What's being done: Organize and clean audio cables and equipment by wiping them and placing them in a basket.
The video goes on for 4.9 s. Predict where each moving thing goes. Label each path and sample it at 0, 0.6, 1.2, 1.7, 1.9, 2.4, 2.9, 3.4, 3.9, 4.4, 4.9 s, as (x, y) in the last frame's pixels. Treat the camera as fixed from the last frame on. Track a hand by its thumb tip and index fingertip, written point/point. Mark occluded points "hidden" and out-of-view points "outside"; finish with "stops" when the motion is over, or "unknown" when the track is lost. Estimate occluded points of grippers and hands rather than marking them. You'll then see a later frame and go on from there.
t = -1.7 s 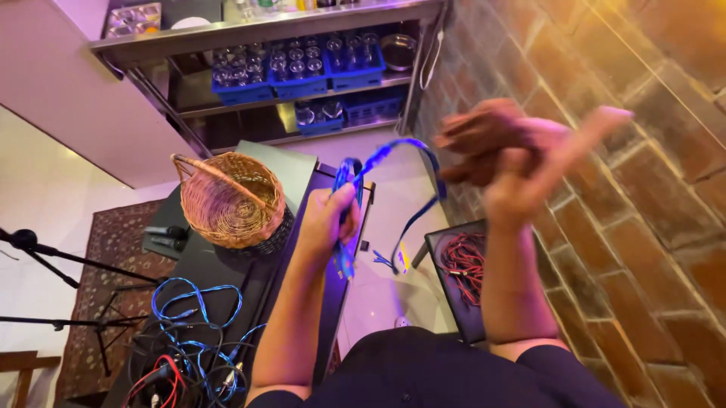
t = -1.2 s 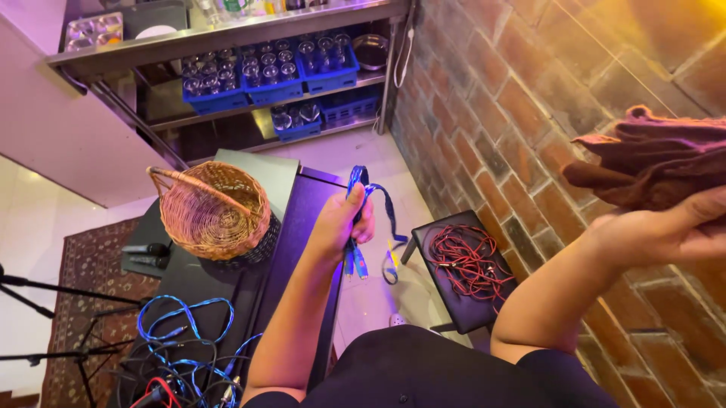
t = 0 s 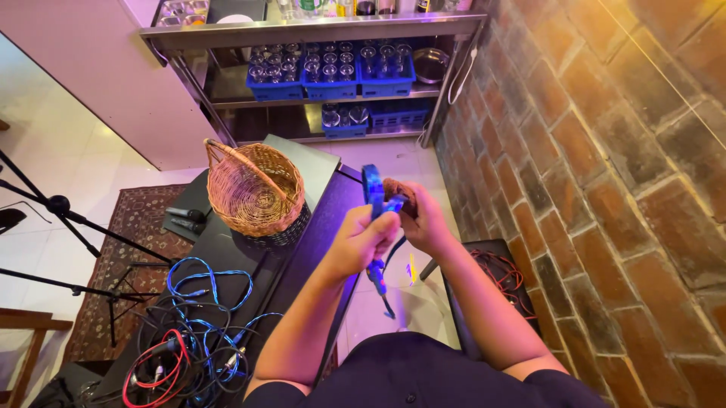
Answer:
blue braided audio cable: (375, 202) (356, 196) (369, 184) (355, 184) (361, 182) (357, 198) (362, 210) (364, 196) (348, 194) (349, 193) (329, 187)
brown cleaning cloth: (399, 196) (402, 206) (412, 232) (419, 212) (417, 208) (438, 170) (393, 194) (386, 195) (397, 206) (403, 200) (374, 190)
left hand: (393, 219)/(386, 239) (373, 218)/(385, 225) (407, 208)/(403, 203) (395, 198)/(387, 198) (407, 213)/(391, 195) (372, 191)/(370, 205) (367, 193)/(363, 206) (382, 205)/(375, 219) (382, 226)/(368, 219) (375, 229)/(373, 217) (361, 196)/(354, 197)
right hand: (392, 209)/(396, 186) (394, 216)/(393, 197) (403, 233)/(399, 224) (414, 208)/(400, 194) (412, 206)/(402, 194) (436, 178)/(438, 153) (396, 198)/(398, 178) (384, 204)/(378, 182) (400, 214)/(380, 194) (398, 193)/(393, 171) (374, 217)/(369, 180)

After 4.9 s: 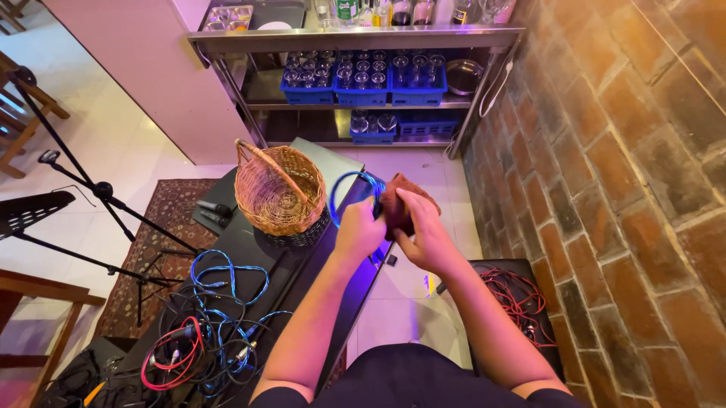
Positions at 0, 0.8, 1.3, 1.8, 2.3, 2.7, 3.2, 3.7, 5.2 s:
blue braided audio cable: (358, 195) (397, 213) (341, 196) (376, 205) (347, 197) (377, 208) (337, 190) (375, 203) (397, 228)
brown cleaning cloth: (403, 202) (424, 209) (407, 229) (418, 242) (426, 244) (432, 236) (419, 254) (460, 213) (462, 182)
left hand: (389, 206)/(382, 207) (410, 228)/(404, 244) (359, 206)/(369, 202) (416, 219)/(407, 225) (389, 207)/(385, 201) (414, 234)/(413, 216) (373, 188)/(370, 187) (409, 223)/(399, 220) (412, 221)/(406, 238)
right hand: (400, 229)/(399, 191) (415, 213)/(418, 203) (408, 232)/(399, 215) (421, 241)/(406, 230) (437, 249)/(414, 237) (441, 240)/(417, 220) (426, 251)/(398, 223) (481, 215)/(460, 184) (475, 175)/(481, 154)

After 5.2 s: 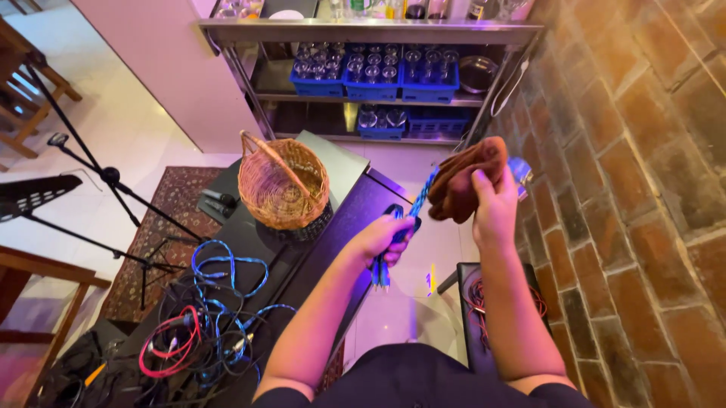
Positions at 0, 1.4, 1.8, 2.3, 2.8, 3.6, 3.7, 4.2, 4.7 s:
blue braided audio cable: (397, 224) (365, 203) (360, 189) (358, 196) (330, 167) (326, 132) (331, 132) (366, 103) (374, 82)
brown cleaning cloth: (465, 181) (407, 214) (412, 226) (415, 210) (383, 163) (368, 118) (366, 109) (380, 95) (384, 105)
left hand: (413, 218)/(406, 235) (359, 202)/(372, 226) (372, 190)/(385, 205) (403, 207)/(397, 190) (372, 175)/(361, 153) (358, 129)/(342, 117) (359, 127)/(354, 124) (389, 104)/(388, 105) (393, 72)/(391, 78)
right hand: (478, 175)/(485, 154) (401, 224)/(397, 198) (405, 223)/(394, 196) (401, 200)/(379, 188) (383, 156)/(366, 140) (372, 115)/(357, 88) (365, 117)/(351, 87) (368, 110)/(363, 89) (385, 113)/(364, 99)

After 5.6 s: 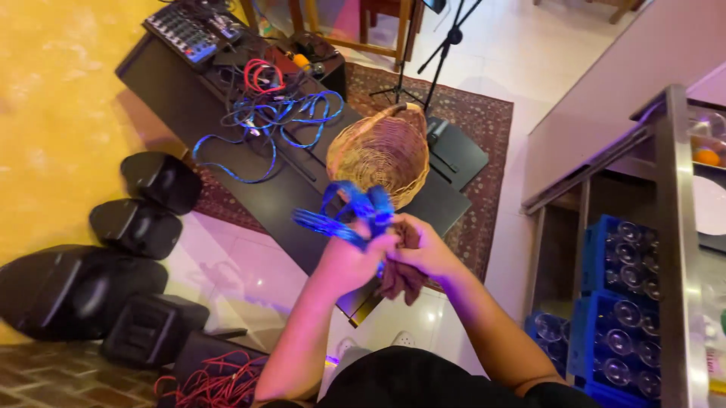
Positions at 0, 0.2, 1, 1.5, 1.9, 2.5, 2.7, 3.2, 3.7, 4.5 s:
blue braided audio cable: (352, 212) (376, 210) (356, 202) (392, 186) (412, 178) (397, 172) (397, 169) (402, 181) (398, 189) (411, 172)
brown cleaning cloth: (402, 270) (403, 277) (445, 211) (494, 159) (509, 142) (471, 133) (478, 116) (487, 111) stops
left hand: (384, 234)/(386, 217) (410, 239)/(406, 222) (387, 176)/(381, 180) (443, 177)/(428, 164) (432, 139)/(439, 153) (449, 168)/(436, 172) (448, 163)/(434, 163) (421, 177)/(418, 175) (428, 194)/(419, 193) (493, 141)/(460, 111)
right hand: (388, 252)/(380, 227) (396, 242)/(385, 219) (445, 194)/(419, 172) (496, 141)/(470, 123) (502, 138)/(485, 121) (471, 137)/(459, 122) (472, 117)/(467, 100) (482, 106)/(477, 93) (482, 110)/(474, 95) (488, 105)/(484, 90)

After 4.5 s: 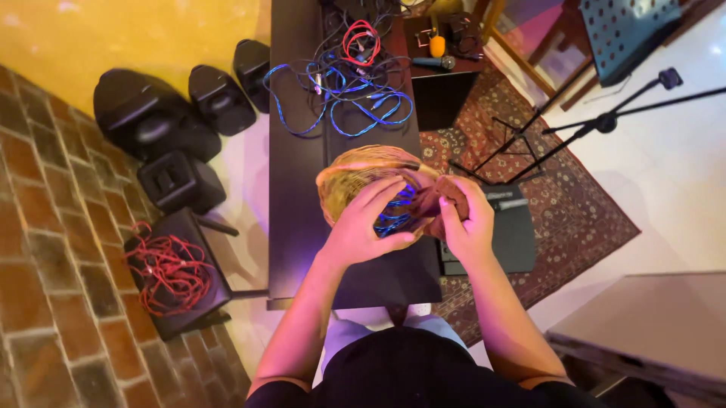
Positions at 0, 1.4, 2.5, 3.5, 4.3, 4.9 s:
brown cleaning cloth: (442, 204) (337, 230) (272, 202) (225, 83) (222, 6) outside
left hand: (410, 238)/(401, 186) (292, 216)/(305, 181) (246, 183)/(273, 168) (210, 52)/(234, 39) outside outside
right hand: (444, 198)/(450, 181) (346, 223)/(353, 210) (276, 209)/(287, 199) (229, 91)/(238, 82) (227, 13)/outside outside

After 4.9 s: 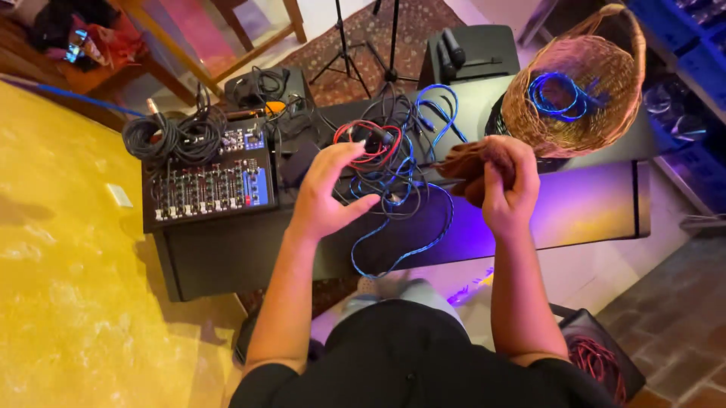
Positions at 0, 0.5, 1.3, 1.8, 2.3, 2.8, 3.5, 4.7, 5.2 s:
brown cleaning cloth: (474, 170) (458, 157) (406, 139) (405, 138) (410, 139) (407, 139) (425, 137) (392, 165) (404, 186)
small coiled red cable: (369, 144) (369, 144) (365, 140) (345, 135) (348, 99) (309, 82) (340, 110) (323, 132) (313, 159)
left hand: (377, 201)/(361, 156) (367, 176)/(358, 147) (371, 155)/(372, 127) (356, 120)/(357, 113) (337, 90)/(336, 79) (280, 71)/(282, 59) (323, 95)/(325, 89) (311, 113)/(308, 108) (336, 154)/(335, 146)
right hand: (490, 167)/(494, 146) (473, 146)/(478, 131) (412, 133)/(418, 120) (413, 131)/(418, 117) (413, 129)/(414, 115) (412, 125)/(412, 112) (426, 127)/(427, 111) (400, 143)/(404, 140) (424, 164)/(421, 159)

